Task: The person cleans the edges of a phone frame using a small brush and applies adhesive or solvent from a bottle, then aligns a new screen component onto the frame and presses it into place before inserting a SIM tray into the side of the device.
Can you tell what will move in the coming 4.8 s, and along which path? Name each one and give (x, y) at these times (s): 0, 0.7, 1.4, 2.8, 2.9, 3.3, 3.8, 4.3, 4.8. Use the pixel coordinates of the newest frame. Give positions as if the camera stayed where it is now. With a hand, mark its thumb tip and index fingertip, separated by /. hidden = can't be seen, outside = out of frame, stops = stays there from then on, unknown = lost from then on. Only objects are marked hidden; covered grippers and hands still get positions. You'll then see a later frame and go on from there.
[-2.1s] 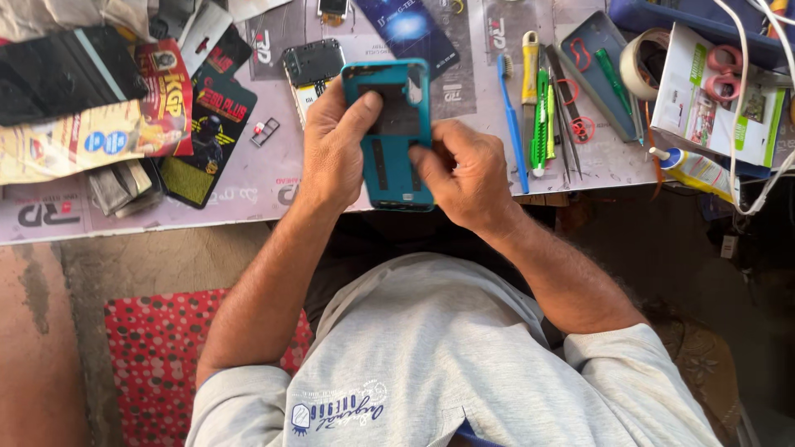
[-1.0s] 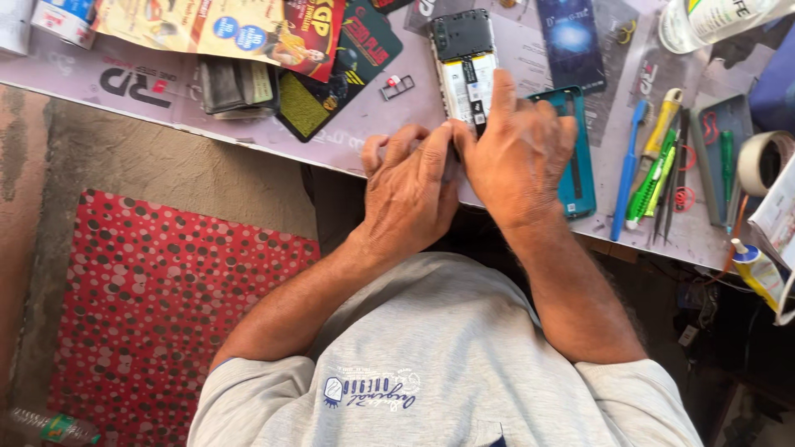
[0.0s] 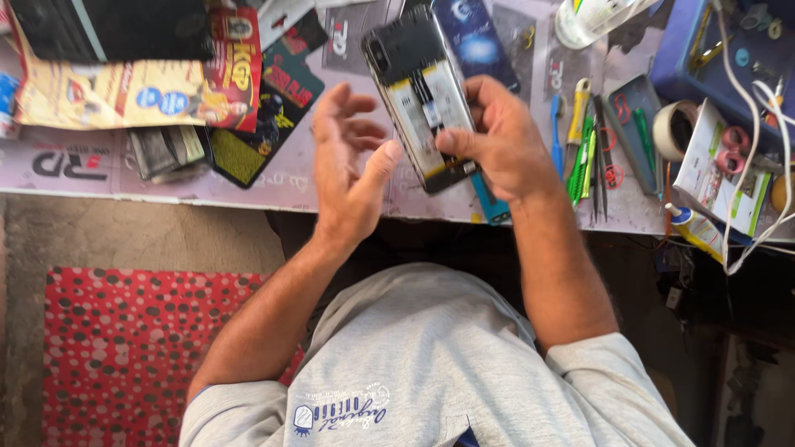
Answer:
black smartphone body: (422, 99) (436, 111) (451, 112) (450, 122) (449, 123) (445, 148) (429, 146) (437, 152) (441, 154)
blue toothbrush: (555, 130) (555, 130) (555, 130) (555, 130) (562, 153) (492, 167) (524, 100) (513, 124) (502, 145)
left hand: (394, 150)/(360, 92) (386, 109)/(439, 77) (430, 124)/(414, 74) (404, 104)/(417, 92) (410, 115)/(414, 88) (441, 182)/(439, 83) (432, 178)/(440, 85) stops
right hand: (439, 137)/(443, 96) (409, 200)/(447, 109) (466, 198)/(449, 126) (542, 176)/(556, 174) (550, 167)/(561, 168) (506, 182)/(488, 162) (524, 139)/(498, 125) (528, 132)/(509, 117) (520, 142)/(504, 132)

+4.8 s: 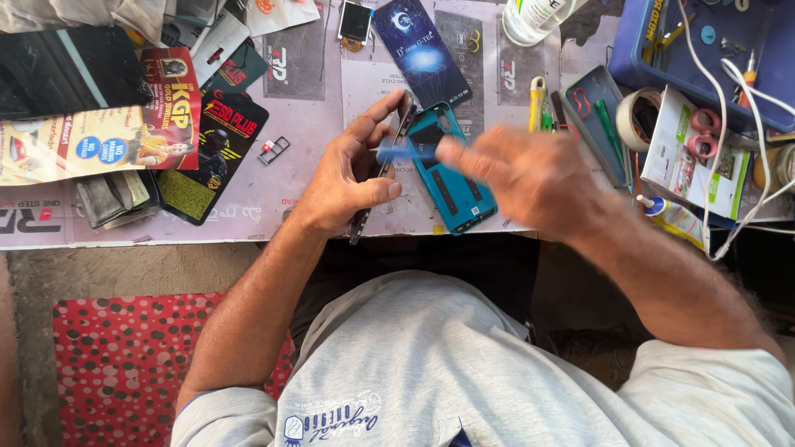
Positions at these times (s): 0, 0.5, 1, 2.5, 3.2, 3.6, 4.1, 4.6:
black smartphone body: (380, 169) (387, 162) (400, 196) (424, 178) (398, 119) (379, 89) (396, 87) (364, 76)
blue toothbrush: (435, 151) (466, 156) (491, 167) (519, 135) (540, 118) (438, 105) (464, 120) (490, 118)
left hand: (395, 190)/(397, 93) (402, 213)/(393, 96) (387, 232)/(416, 136) (404, 211)/(438, 121) (416, 176)/(395, 63) (373, 67)/(377, 48) (381, 70)/(387, 61) (310, 34)/(360, 4)
right hand: (478, 137)/(458, 131) (495, 175)/(463, 165) (504, 177)/(481, 167) (519, 165)/(506, 148) (517, 155)/(523, 121) (407, 155)/(406, 130) (415, 148)/(427, 122) (458, 151)/(456, 129)

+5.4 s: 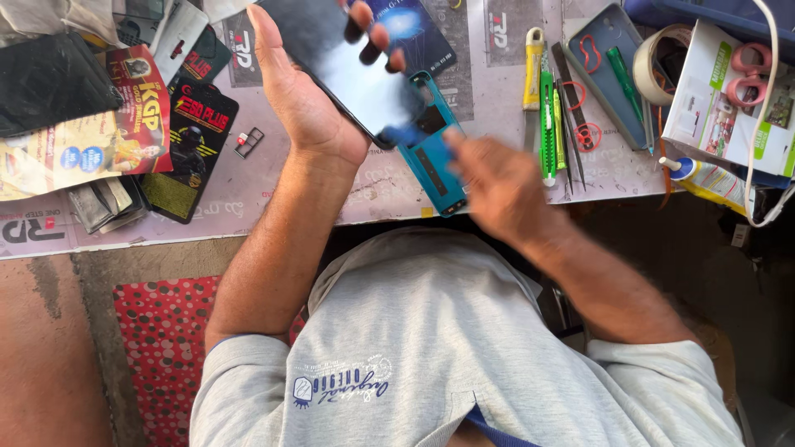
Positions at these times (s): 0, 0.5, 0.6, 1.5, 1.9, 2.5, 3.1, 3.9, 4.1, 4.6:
black smartphone body: (345, 65) (393, 87) (396, 89) (401, 73) (418, 73) (382, 84) (393, 77) (387, 79) (402, 86) (414, 104)
blue toothbrush: (437, 143) (424, 100) (450, 49) outside (438, 77) (471, 51) (503, 24) (519, 37) (509, 24) (484, 34)
left hand: (243, 12)/(339, 4) (305, 2)/(428, 40) (330, 9)/(434, 44) (416, 74)/(450, 21) (445, 74)/(451, 63) outside/(428, 51) (401, 73)/(438, 61) (395, 91)/(448, 57) (407, 107)/(455, 76) (382, 26)/(469, 75)
right hand: (457, 159)/(451, 132) (452, 95)/(430, 77) (467, 78)/(453, 44) (431, 32)/outside (441, 71)/outside (464, 53)/(453, 20) (499, 56)/(500, 14) (518, 65)/(525, 30) (516, 59)/(525, 23) (495, 61)/(500, 25)

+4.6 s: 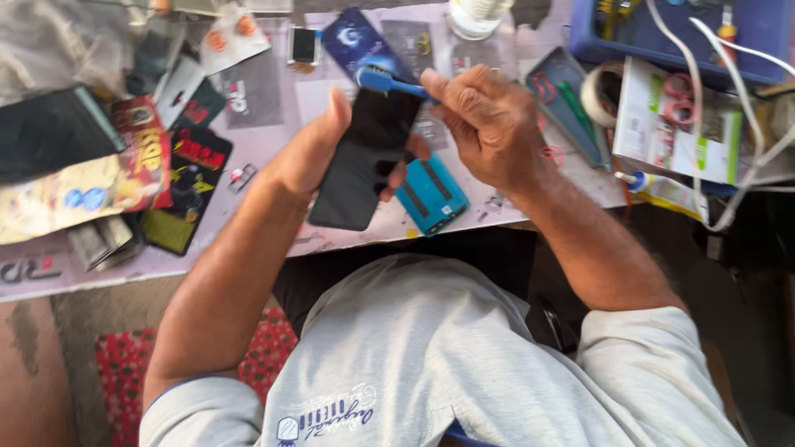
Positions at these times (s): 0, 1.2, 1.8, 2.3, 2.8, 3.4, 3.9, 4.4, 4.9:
teal phone back cover: (426, 186) (426, 186) (426, 186) (426, 186) (426, 186) (426, 186) (408, 169) (358, 190) (362, 166)
black smartphone body: (368, 151) (361, 140) (337, 135) (306, 147) (303, 164) (341, 164) (421, 127) (433, 135) (402, 152)
blue toothbrush: (420, 91) (303, 198) (341, 201) (472, 143) (433, 154) stops
left hand: (330, 95)/(415, 123) (359, 72)/(393, 123) (306, 66)/(374, 96) (261, 89)/(329, 97) (267, 119)/(321, 109) (322, 127)/(357, 124) (370, 144)/(337, 110) (328, 161)/(297, 119) (337, 138)/(346, 130)
right hand: (436, 110)/(431, 83) (387, 181)/(357, 178) (400, 184)/(377, 178) (489, 161)/(491, 146) (406, 214)/(433, 153) (356, 249)/(373, 152) (441, 198)/(427, 101) (478, 194)/(402, 142) (418, 177)/(409, 129)

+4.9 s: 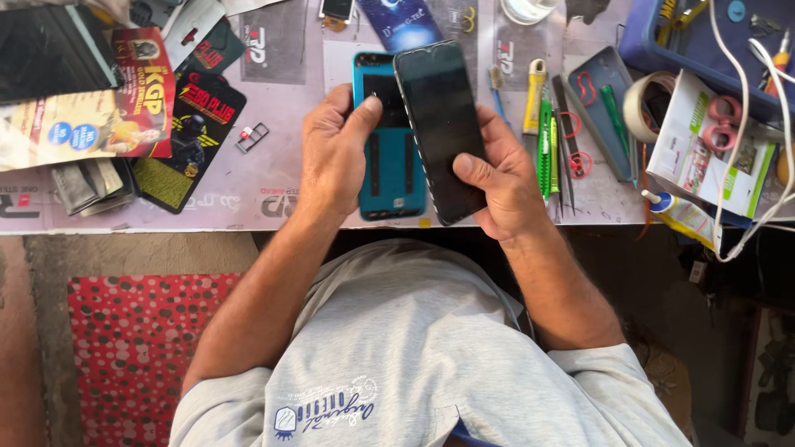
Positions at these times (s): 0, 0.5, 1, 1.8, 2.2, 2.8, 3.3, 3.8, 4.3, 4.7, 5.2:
teal phone back cover: (389, 137) (393, 133) (388, 147) (358, 108) (354, 107) (353, 116) (323, 112) (402, 140) (407, 174) stops
black smartphone body: (445, 132) (474, 122) (432, 134) (405, 143) (403, 146) (405, 147) (384, 141) (399, 165) (407, 180) (409, 184) (405, 186)
left hand: (376, 102)/(386, 94) (348, 105)/(386, 102) (361, 115)/(407, 107) (370, 116)/(426, 104) (383, 128)/(424, 107) (408, 133)/(430, 101) (382, 126)/(405, 102) (363, 150)/(347, 110) (359, 186)/(358, 162) (361, 189)/(360, 166) (367, 191)/(364, 167)
right hand: (461, 163)/(454, 108) (484, 152)/(489, 96) (443, 164)/(456, 111) (417, 176)/(438, 123) (420, 179)/(435, 132) (425, 181)/(442, 128) (418, 173)/(453, 112) (441, 197)/(445, 176) (451, 195)/(452, 167) stops

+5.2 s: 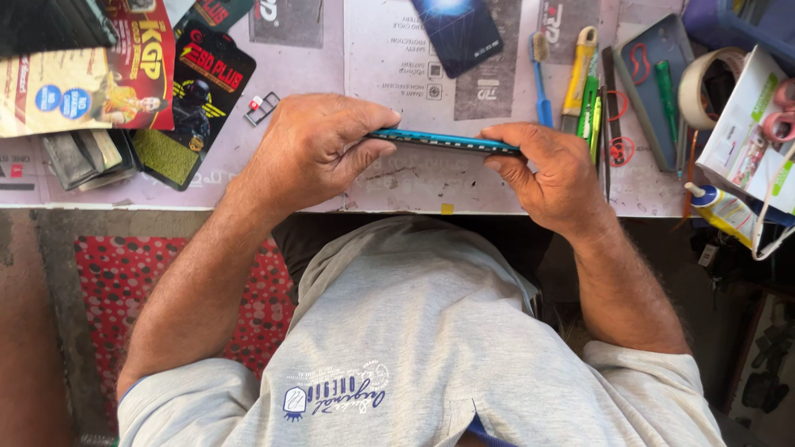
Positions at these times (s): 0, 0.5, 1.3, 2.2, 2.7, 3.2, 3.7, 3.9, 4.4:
teal phone back cover: (435, 138) (437, 135) (476, 46) (441, 72) (416, 104) (439, 103) (466, 103) (482, 91) (471, 97)
black smartphone body: (435, 145) (436, 142) (469, 96) (438, 92) (415, 112) (437, 113) (464, 112) (482, 104) (469, 108)
left hand: (390, 150)/(389, 121) (393, 143)/(390, 120) (426, 109)/(430, 85) (387, 79)/(385, 47) (385, 118)/(389, 90) (388, 112)/(391, 84) (450, 111)/(437, 101) (445, 108)/(449, 88) (460, 113)/(462, 75)
right hand: (484, 164)/(489, 132) (483, 158)/(489, 133) (497, 122)/(505, 104) (475, 112)/(485, 82) (437, 123)/(441, 92) (471, 120)/(479, 85) (475, 119)/(491, 93) (490, 129)/(513, 85) (476, 120)/(501, 84)

